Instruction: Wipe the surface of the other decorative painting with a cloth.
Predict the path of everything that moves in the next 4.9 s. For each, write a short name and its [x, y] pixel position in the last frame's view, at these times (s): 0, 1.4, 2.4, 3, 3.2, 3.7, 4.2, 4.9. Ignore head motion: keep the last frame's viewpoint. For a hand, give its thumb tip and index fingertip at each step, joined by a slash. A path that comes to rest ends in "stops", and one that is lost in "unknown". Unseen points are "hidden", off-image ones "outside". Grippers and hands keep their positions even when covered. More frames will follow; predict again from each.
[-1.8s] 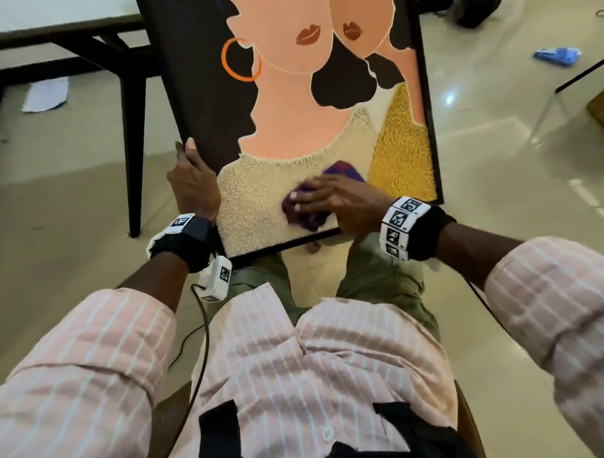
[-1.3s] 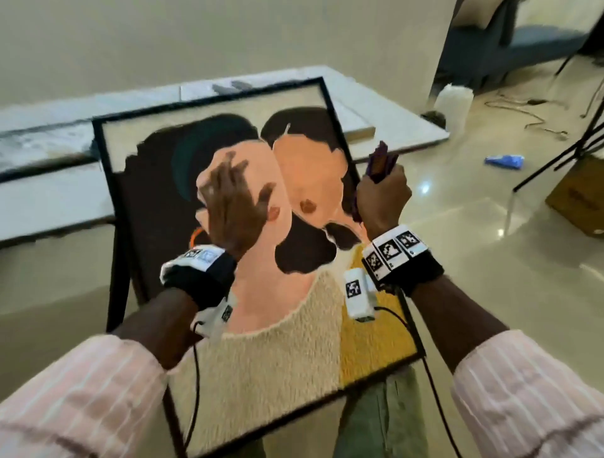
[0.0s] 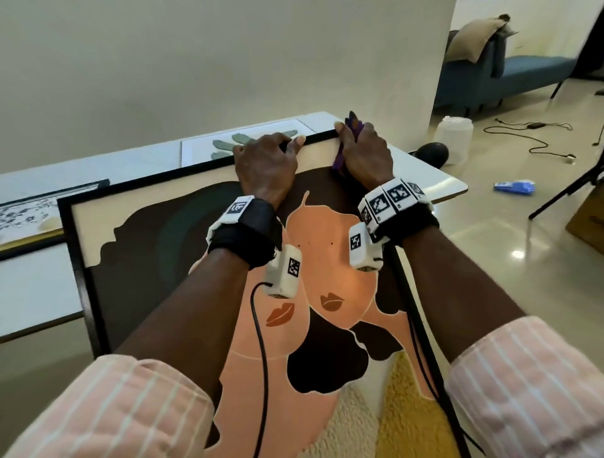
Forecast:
purple striped cloth: [347, 146] [345, 162] [366, 227] [366, 226] [375, 262] [373, 264] [396, 312] [392, 288]
left hand: [300, 134]/[289, 139] [297, 137]/[279, 144] [292, 146]/[281, 147] [295, 149]/[280, 145] [292, 149]/[277, 147] [365, 194]/[349, 175] [404, 238]/[372, 237] [409, 245]/[373, 244]
right hand: [340, 121]/[354, 137] [340, 147]/[354, 156] [362, 206]/[375, 225] [364, 203]/[378, 223] [375, 243]/[387, 257] [372, 249]/[382, 264] [387, 293]/[401, 305] [369, 283]/[379, 282]

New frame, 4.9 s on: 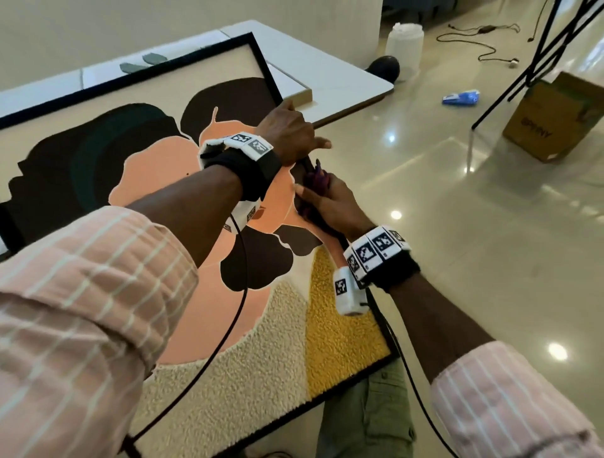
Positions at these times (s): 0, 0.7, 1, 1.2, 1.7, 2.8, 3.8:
framed painting of two women: [198, 260] [194, 273] [193, 275] [197, 277] [201, 276] [201, 249] [210, 251]
purple striped cloth: [313, 189] [344, 245] [345, 250] [345, 246] [355, 262] [380, 297] [396, 353]
left hand: [328, 146]/[297, 151] [328, 213]/[325, 204] [329, 207]/[327, 202] [332, 207]/[330, 203] [333, 207]/[334, 201] [394, 256]/[358, 258] [417, 275]/[367, 255]
right hand: [290, 186]/[303, 186] [322, 238]/[331, 240] [334, 240]/[344, 249] [335, 231]/[343, 241] [345, 246]/[353, 259] [366, 283]/[376, 295] [401, 314]/[390, 327]

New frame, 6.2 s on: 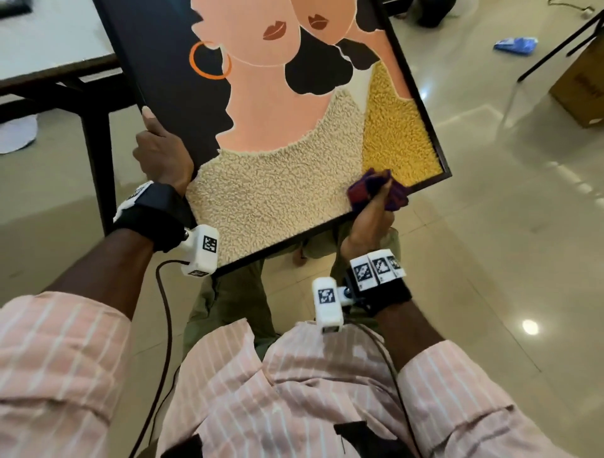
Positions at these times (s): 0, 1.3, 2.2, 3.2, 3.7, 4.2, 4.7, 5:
framed painting of two women: [266, 59] [273, 47] [270, 58] [274, 79] [264, 84] [270, 82] [266, 79] [262, 80]
purple striped cloth: [376, 192] [313, 211] [260, 244] [227, 218] [203, 205] [178, 237] [182, 205] [181, 202]
left hand: [145, 115]/[149, 131] [166, 125]/[184, 153] [172, 138]/[200, 163] [167, 146]/[192, 181] [178, 194]/[181, 193] [184, 219]/[173, 222] [153, 184]/[208, 209] [144, 187]/[190, 209]
right hand: [386, 179]/[371, 190] [320, 199]/[310, 202] [259, 244]/[253, 238] [224, 206]/[214, 203] [189, 191]/[179, 192] [211, 209]/[208, 149] [200, 205]/[206, 151] [198, 201]/[198, 130]

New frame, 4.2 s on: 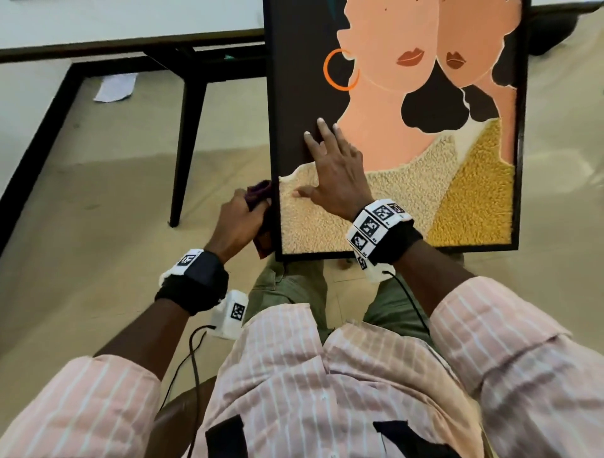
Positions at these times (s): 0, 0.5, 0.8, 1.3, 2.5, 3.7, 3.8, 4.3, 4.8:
framed painting of two women: [395, 82] [393, 78] [389, 78] [383, 83] [380, 68] [411, 80] [408, 78] [409, 73] [410, 65]
purple striped cloth: [261, 210] [276, 181] [273, 179] [267, 145] [249, 35] outside outside outside outside
left hand: [273, 195]/[258, 195] [261, 156]/[294, 191] [250, 157]/[276, 187] [267, 142]/[260, 145] [260, 14]/[251, 54] outside outside outside outside
right hand: [297, 192]/[310, 135] [288, 185]/[307, 136] [289, 181]/[306, 115] [286, 191]/[300, 132] [286, 180]/[298, 122] outside outside outside outside

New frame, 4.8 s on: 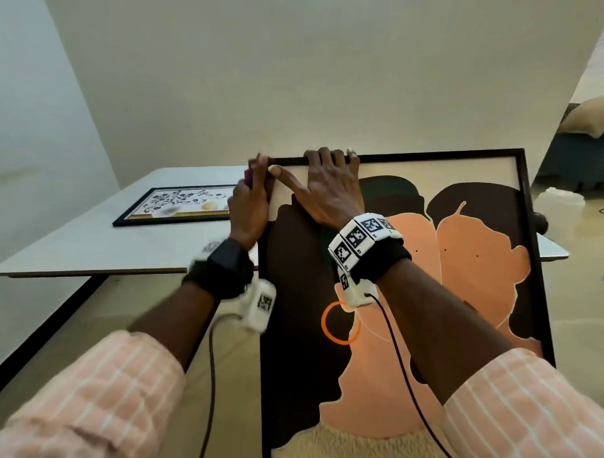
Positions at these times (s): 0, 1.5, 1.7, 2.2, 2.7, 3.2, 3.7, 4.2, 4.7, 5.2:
purple striped cloth: [253, 175] [305, 121] [297, 135] [284, 159] [293, 166] [336, 162] [356, 180] [393, 175] [380, 166] [442, 151]
left hand: [261, 154]/[276, 184] [284, 83]/[295, 134] [282, 111]/[287, 152] [238, 110]/[269, 142] [262, 142]/[276, 160] [249, 147]/[261, 166] [261, 145]/[267, 168] [340, 125]/[318, 153] [362, 136]/[350, 150] [374, 138]/[364, 151]
right hand: [277, 170]/[307, 166] [311, 115]/[317, 157] [301, 123]/[310, 156] [266, 141]/[292, 144] [269, 164]/[307, 160] [309, 153]/[340, 160] [340, 136]/[366, 163] [382, 138]/[397, 158] [373, 139]/[389, 153] [425, 141]/[446, 147]

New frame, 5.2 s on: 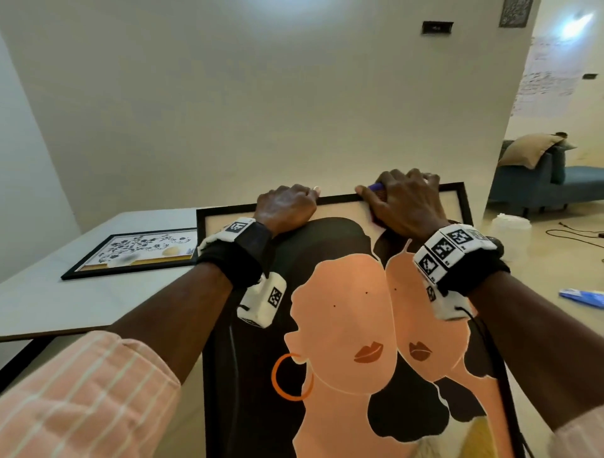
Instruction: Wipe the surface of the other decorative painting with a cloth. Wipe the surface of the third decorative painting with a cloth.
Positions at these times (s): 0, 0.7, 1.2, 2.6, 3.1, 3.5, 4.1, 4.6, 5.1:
framed painting of two women: [353, 373] [355, 370] [353, 364] [335, 362] [334, 362] [331, 334] [325, 280] [315, 250] [304, 236]
purple striped cloth: [378, 196] [394, 199] [436, 194] [354, 305] [339, 414] outside [337, 351] [325, 283] [315, 262]
left hand: [317, 186]/[312, 197] [344, 190]/[335, 196] [345, 214]/[340, 206] [301, 285]/[286, 269] [224, 388]/[227, 406] [227, 332]/[220, 332] [269, 313]/[250, 322] [280, 326]/[256, 297] [274, 292]/[250, 279]
right hand: [361, 189]/[383, 191] [371, 215]/[393, 194] [437, 215]/[435, 190] [359, 337]/[355, 298] [355, 448]/[336, 403] outside/[344, 455] [354, 405]/[334, 342] [331, 317]/[322, 273] [320, 286]/[313, 254]

